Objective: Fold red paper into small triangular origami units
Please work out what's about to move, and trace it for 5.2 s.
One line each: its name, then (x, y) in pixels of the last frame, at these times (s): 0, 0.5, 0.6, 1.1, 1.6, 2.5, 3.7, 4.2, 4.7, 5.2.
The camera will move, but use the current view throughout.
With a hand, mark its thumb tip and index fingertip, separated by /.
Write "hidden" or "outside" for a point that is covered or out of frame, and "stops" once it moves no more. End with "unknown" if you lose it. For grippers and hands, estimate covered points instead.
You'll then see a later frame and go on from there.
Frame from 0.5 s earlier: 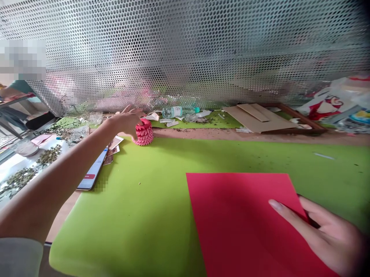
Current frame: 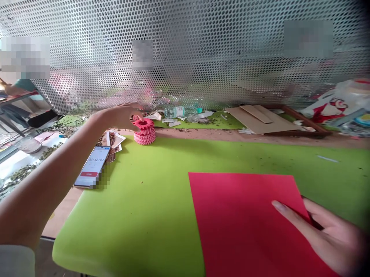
red paper sheet: hidden hidden (223, 193) (197, 167) (188, 181) (187, 136) (188, 181) (191, 181) (190, 182) (222, 227)
left hand: (139, 129)/(143, 118) (194, 252)/(201, 222) (193, 236)/(213, 232) (187, 218)/(190, 183) (182, 213)/(185, 175) (158, 148)/(154, 137) (161, 153)/(157, 164) (162, 154)/(162, 160) (162, 153)/(162, 160) (156, 144)/(168, 161)

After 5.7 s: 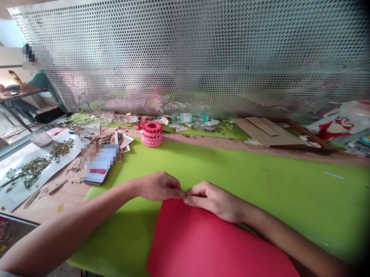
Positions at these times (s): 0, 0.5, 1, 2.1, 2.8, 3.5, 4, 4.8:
red paper sheet: (211, 246) (191, 215) (180, 191) (169, 212) (186, 189) (184, 211) (172, 200) (189, 172)
left hand: (184, 196)/(176, 201) (166, 167)/(159, 172) (157, 160)/(150, 165) (174, 174)/(175, 180) (158, 158)/(158, 161) (170, 173)/(174, 176) (164, 162)/(167, 167) (176, 175)/(174, 150)
right hand: (182, 202)/(199, 210) (197, 179)/(209, 192) (199, 167)/(201, 178) (188, 178)/(191, 187) (201, 162)/(202, 169) (190, 176)/(188, 182) (197, 174)/(199, 181) (204, 164)/(199, 167)

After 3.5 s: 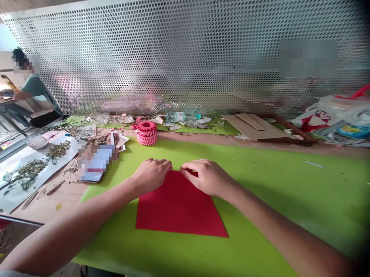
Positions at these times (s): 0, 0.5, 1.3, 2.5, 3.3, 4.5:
red paper sheet: (178, 204) (167, 194) (181, 166) (169, 182) (171, 178) (173, 190)
left hand: (165, 169)/(168, 172) (159, 159)/(161, 163) (169, 170)/(167, 147) (142, 137)/(144, 136) (148, 142)/(153, 133) (168, 174)/(169, 164)
right hand: (183, 170)/(182, 176) (189, 168)/(192, 175) (195, 158)/(191, 162) (191, 184)/(180, 173) (184, 162)/(183, 164) (189, 169)/(190, 154)

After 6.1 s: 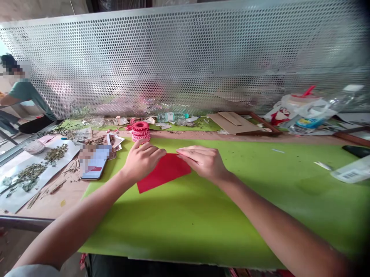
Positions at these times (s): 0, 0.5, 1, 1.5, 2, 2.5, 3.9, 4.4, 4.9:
red paper sheet: (164, 171) (164, 150) (169, 153) (173, 154) (171, 151) (169, 153) (170, 167) (169, 175) (170, 179)
left hand: (159, 152)/(165, 154) (159, 159)/(170, 155) (155, 150)/(158, 149) (164, 156)/(168, 148) (150, 149)/(157, 149) (150, 146)/(153, 138) (127, 160)/(146, 160) (160, 160)/(162, 151) (162, 165)/(164, 153)
right hand: (180, 156)/(174, 154) (176, 159)/(169, 154) (185, 152)/(179, 151) (182, 153)/(177, 151) (190, 149)/(186, 152) (181, 156)/(177, 156) (180, 157)/(175, 150) (177, 161)/(173, 154) (170, 165)/(165, 153)

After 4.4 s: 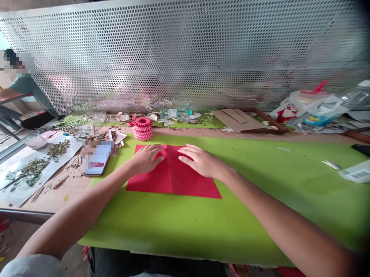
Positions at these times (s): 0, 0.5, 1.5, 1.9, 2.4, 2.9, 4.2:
red paper sheet: (172, 172) (173, 176) (155, 173) (148, 171) stops
red paper half sheet: hidden hidden (200, 176) (201, 171) (191, 153) (187, 144) (186, 137)
right hand: (179, 158)/(176, 151) (172, 162)/(167, 150) (179, 158)/(176, 147) (183, 153)/(178, 144) (192, 148)/(189, 149) (187, 149)/(186, 151) (170, 173)/(160, 164)

